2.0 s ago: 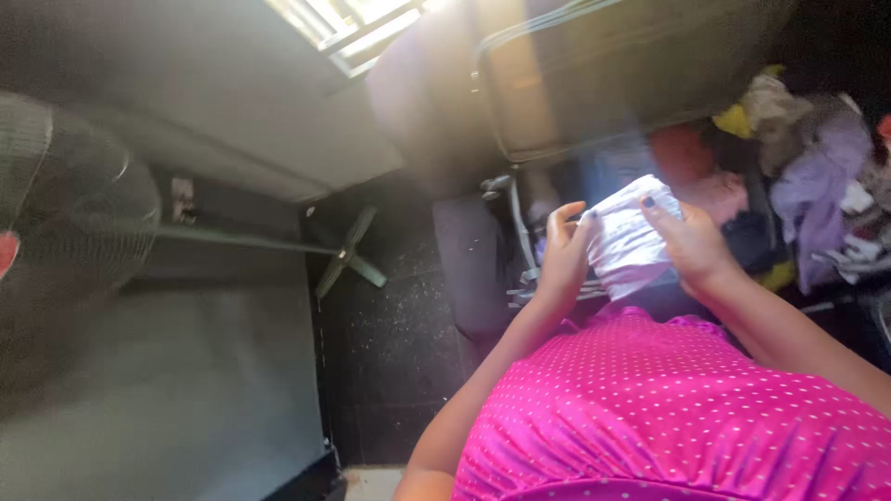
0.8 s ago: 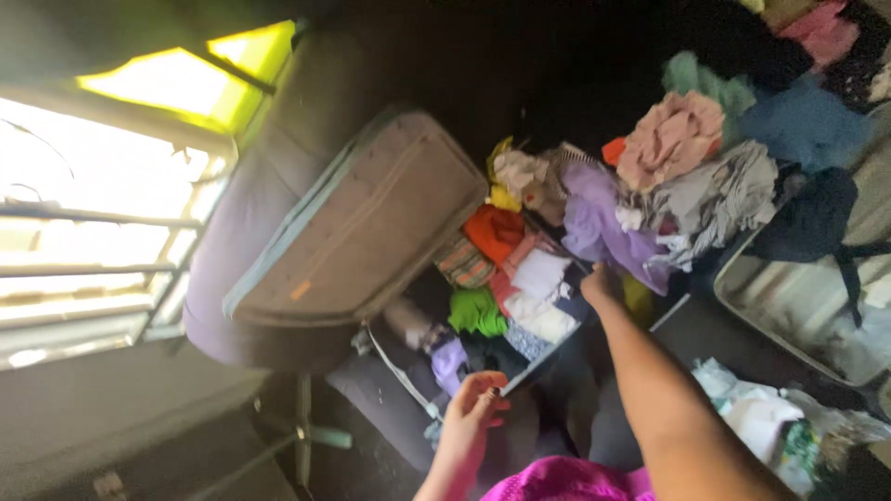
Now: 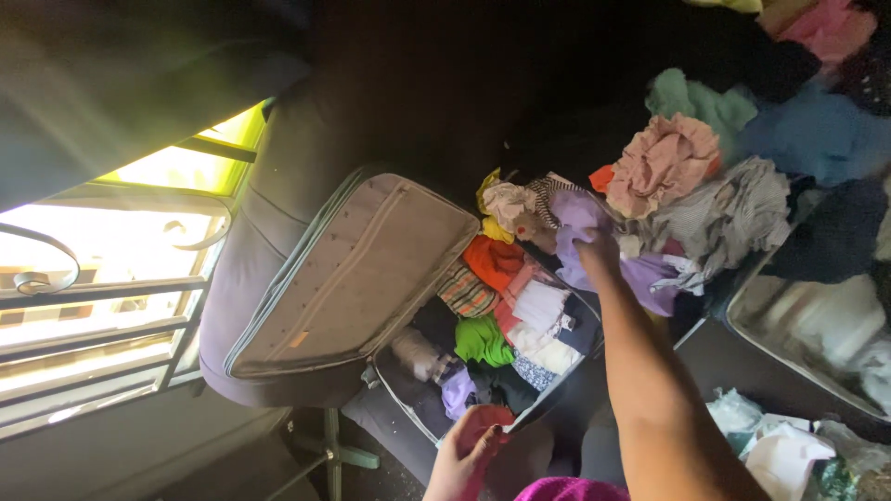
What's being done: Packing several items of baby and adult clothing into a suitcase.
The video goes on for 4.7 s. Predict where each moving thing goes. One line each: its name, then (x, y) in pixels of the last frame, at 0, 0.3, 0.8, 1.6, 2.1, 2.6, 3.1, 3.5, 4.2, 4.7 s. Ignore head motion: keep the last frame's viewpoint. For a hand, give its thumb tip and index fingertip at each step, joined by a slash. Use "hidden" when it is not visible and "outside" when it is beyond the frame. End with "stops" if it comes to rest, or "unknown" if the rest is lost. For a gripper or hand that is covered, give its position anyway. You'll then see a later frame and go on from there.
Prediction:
lilac floral baby dress: (601, 248) (570, 243) outside outside outside outside outside outside outside outside
left hand: (494, 429)/(499, 412) (489, 417)/(498, 405) (405, 412)/(429, 390) outside outside outside outside outside outside outside
right hand: (574, 240)/(584, 231) (572, 247)/(570, 240) (458, 463)/(450, 449) outside outside outside outside outside outside outside

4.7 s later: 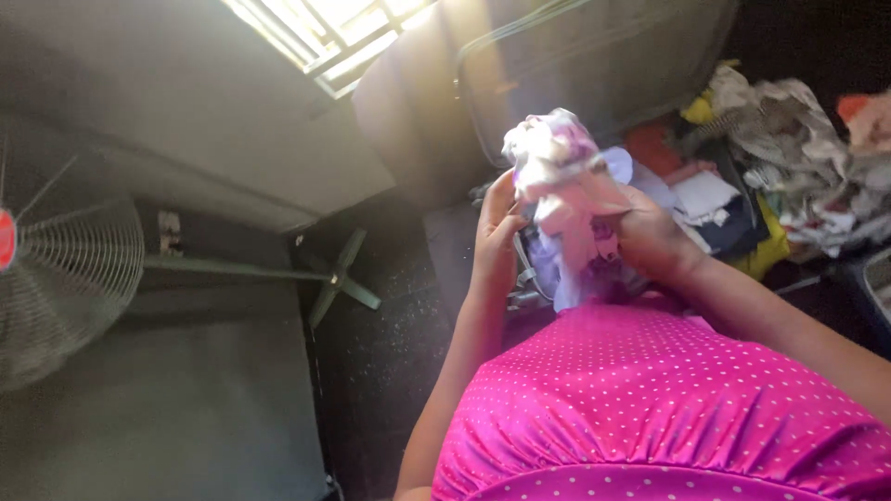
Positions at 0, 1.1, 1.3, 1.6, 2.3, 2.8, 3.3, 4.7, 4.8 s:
lilac floral baby dress: (574, 202) (732, 247) (806, 266) (821, 276) (833, 347) (849, 248) outside (889, 327) outside
left hand: (529, 220)/(525, 173) (635, 199)/(640, 214) (753, 225)/(743, 171) (671, 228)/(664, 195) (803, 276)/(820, 250) (787, 199)/(812, 203) (791, 252)/(782, 275) (890, 299)/outside (884, 317)/outside
right hand: (593, 191)/(564, 187) (735, 320)/(752, 256) (835, 275)/(829, 255) outside outside (787, 320)/(797, 259) outside outside (859, 325)/(866, 328)

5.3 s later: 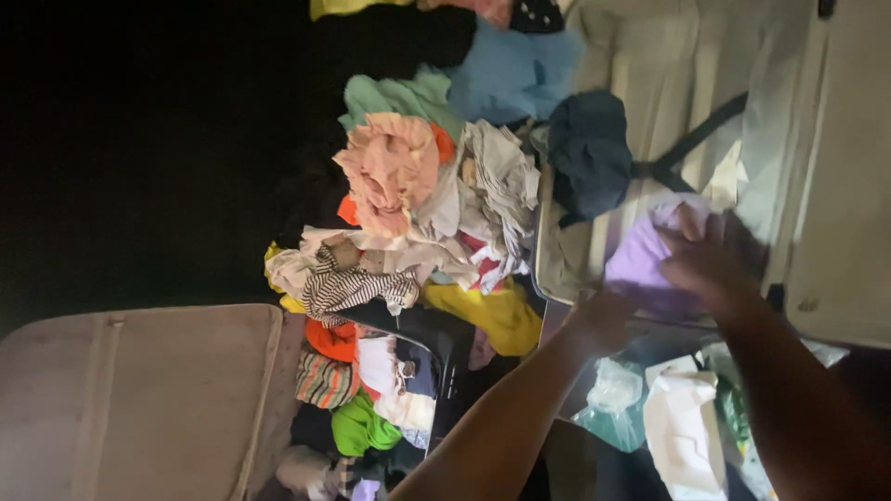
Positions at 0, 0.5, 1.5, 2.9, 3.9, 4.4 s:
dark blue shorts: (589, 150) (573, 152) outside outside outside outside
left hand: (647, 333)/(645, 296) (578, 347)/(579, 333) outside outside outside outside
right hand: (660, 261)/(653, 224) (570, 184)/(580, 173) outside outside outside outside

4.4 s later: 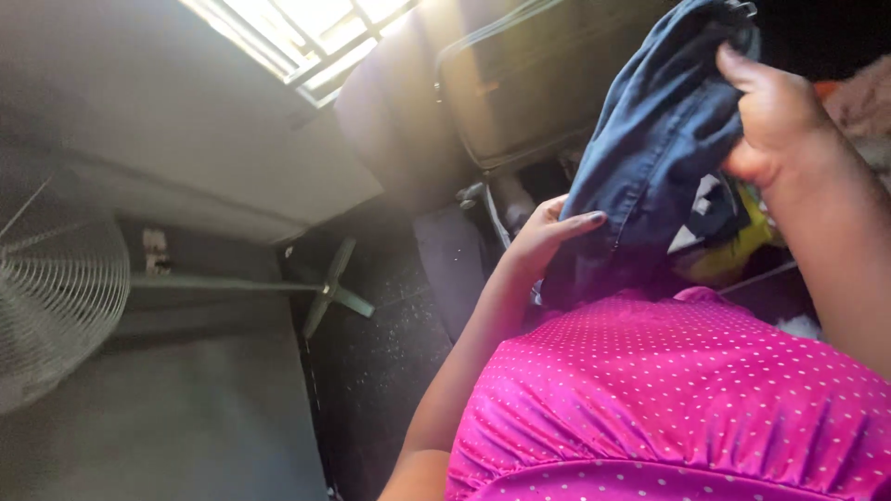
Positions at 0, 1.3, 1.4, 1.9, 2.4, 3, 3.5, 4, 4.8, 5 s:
dark blue shorts: (654, 153) (620, 120) (577, 152) (593, 171) (627, 195) (601, 148) (616, 145) stops
black-and-white striped garment: (712, 134) (712, 134) (712, 134) (712, 134) (712, 134) (712, 134) (669, 138) (686, 135) (600, 139) (606, 136)
left hand: (599, 223)/(606, 208) (556, 184)/(583, 183) (560, 179)/(588, 169) (575, 182)/(562, 175) (584, 205)/(576, 203) (610, 204)/(612, 195) (599, 205)/(603, 200) (613, 183)/(624, 188) (541, 121)/(522, 73) (581, 142)/(563, 97)
right hand: (715, 44)/(670, 47) (632, 145)/(641, 118) (608, 178)/(609, 150) (608, 195)/(644, 127) (638, 202)/(648, 194) (605, 165)/(624, 156) (657, 150)/(661, 147) (719, 121)/(715, 115) (686, 187)/(681, 169) (674, 141)/(664, 125)

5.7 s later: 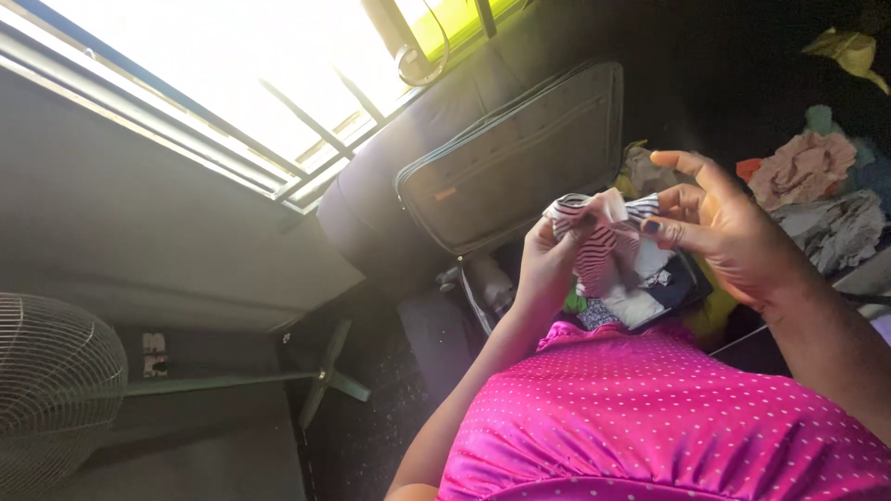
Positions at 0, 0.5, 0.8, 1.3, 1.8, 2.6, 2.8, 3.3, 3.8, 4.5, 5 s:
black-and-white striped garment: (599, 237) (578, 241) (577, 238) (579, 224) (591, 219) (567, 229) (573, 220) (558, 219) (558, 219) (549, 207) (583, 224)
left hand: (588, 222)/(593, 210) (550, 214)/(559, 208) (535, 213)/(549, 196) (519, 207)/(541, 171) (533, 212)/(543, 182) (530, 219)/(537, 197) (530, 219)/(533, 199) (518, 220)/(523, 196) (515, 227)/(521, 195) (505, 213)/(512, 184) (553, 227)/(569, 217)
right hand: (656, 225)/(654, 163) (615, 238)/(614, 194) (625, 210)/(609, 197) (617, 180)/(611, 186) (619, 187)/(598, 184) (600, 215)/(582, 208) (619, 193)/(606, 181) (601, 209)/(594, 205) (609, 211)/(596, 210) (596, 199)/(580, 190) (597, 214)/(597, 196)

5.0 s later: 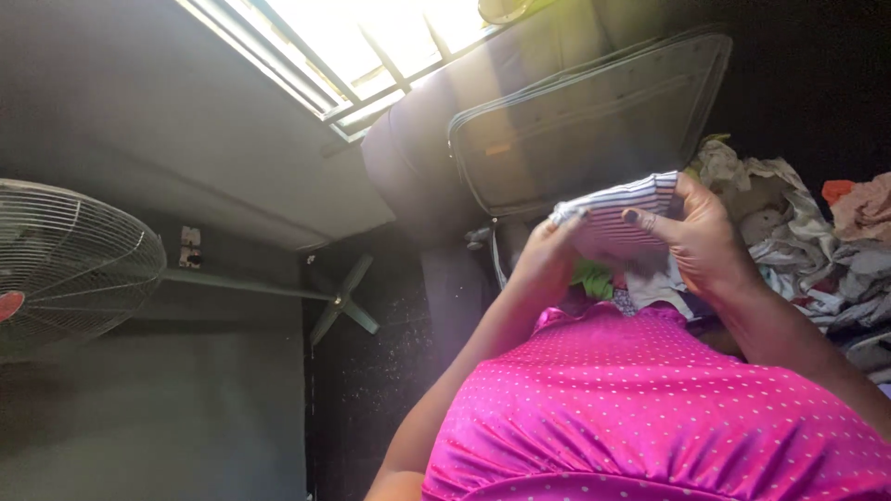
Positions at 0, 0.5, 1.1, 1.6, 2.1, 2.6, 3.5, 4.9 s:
black-and-white striped garment: (617, 220) (615, 238) (600, 231) (646, 181) (550, 213) (619, 241) (666, 275) (610, 291)
left hand: (585, 218)/(603, 210) (589, 234)/(599, 220) (538, 197)/(563, 183) (561, 219)/(591, 236) (536, 229)/(530, 202) (568, 234)/(579, 224) (588, 233)/(590, 232) (596, 263)/(605, 265)
right hand: (634, 213)/(639, 193) (651, 201)/(669, 193) (638, 231)/(588, 235) (646, 178)/(630, 170) (623, 222)/(639, 196) (617, 236)/(614, 215) (669, 278)/(664, 277) (620, 296)/(620, 296)

